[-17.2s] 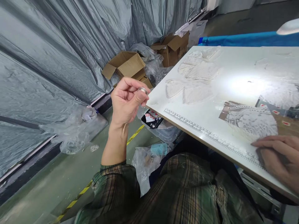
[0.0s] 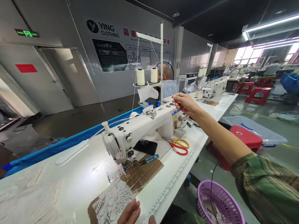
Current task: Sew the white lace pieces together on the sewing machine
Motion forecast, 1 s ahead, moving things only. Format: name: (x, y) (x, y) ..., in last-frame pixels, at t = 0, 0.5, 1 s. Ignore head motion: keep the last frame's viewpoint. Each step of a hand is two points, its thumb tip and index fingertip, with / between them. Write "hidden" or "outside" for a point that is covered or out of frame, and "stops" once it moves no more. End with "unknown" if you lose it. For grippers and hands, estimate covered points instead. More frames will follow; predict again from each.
right hand: (172, 98)/(172, 100) (153, 108)/(150, 112) (155, 114)/(153, 115)

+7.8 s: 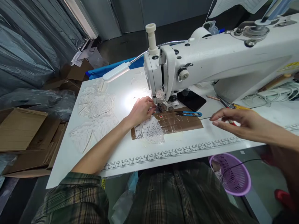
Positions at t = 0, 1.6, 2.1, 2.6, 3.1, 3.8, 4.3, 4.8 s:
white patterned lace piece: (149, 129) (149, 129) (156, 127) (150, 127) (151, 127) (151, 127) (154, 130) (156, 127)
left hand: (155, 108)/(156, 110) (124, 212)/outside (152, 128)/(153, 123) (145, 121)/(145, 120) (146, 120)/(146, 122) (145, 118)/(143, 116) (155, 125)/(157, 119) (158, 119)/(159, 111)
right hand: (213, 124)/(211, 123) (164, 119)/(155, 117) (164, 119)/(157, 117) (162, 121)/(154, 116) (165, 119)/(157, 115) (168, 127)/(159, 128) (168, 126)/(158, 126) (167, 123)/(159, 120)

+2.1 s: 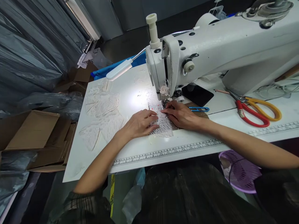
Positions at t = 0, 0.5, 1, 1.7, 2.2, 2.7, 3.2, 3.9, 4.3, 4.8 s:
left hand: (157, 125)/(158, 120) (150, 117)/(149, 117) (151, 117)/(150, 119) (149, 115)/(148, 113) (160, 122)/(162, 115) (162, 116)/(163, 107) (161, 117)/(164, 108) (162, 117)/(165, 109) (164, 118)/(165, 116) (163, 115)/(164, 110)
right hand: (169, 116)/(161, 113) (166, 117)/(159, 113) (170, 115)/(161, 111) (173, 124)/(164, 124) (174, 122)/(163, 123) (172, 119)/(164, 116) (172, 118)/(164, 115) (172, 118)/(164, 116) (172, 118)/(165, 115) (171, 116)/(164, 111)

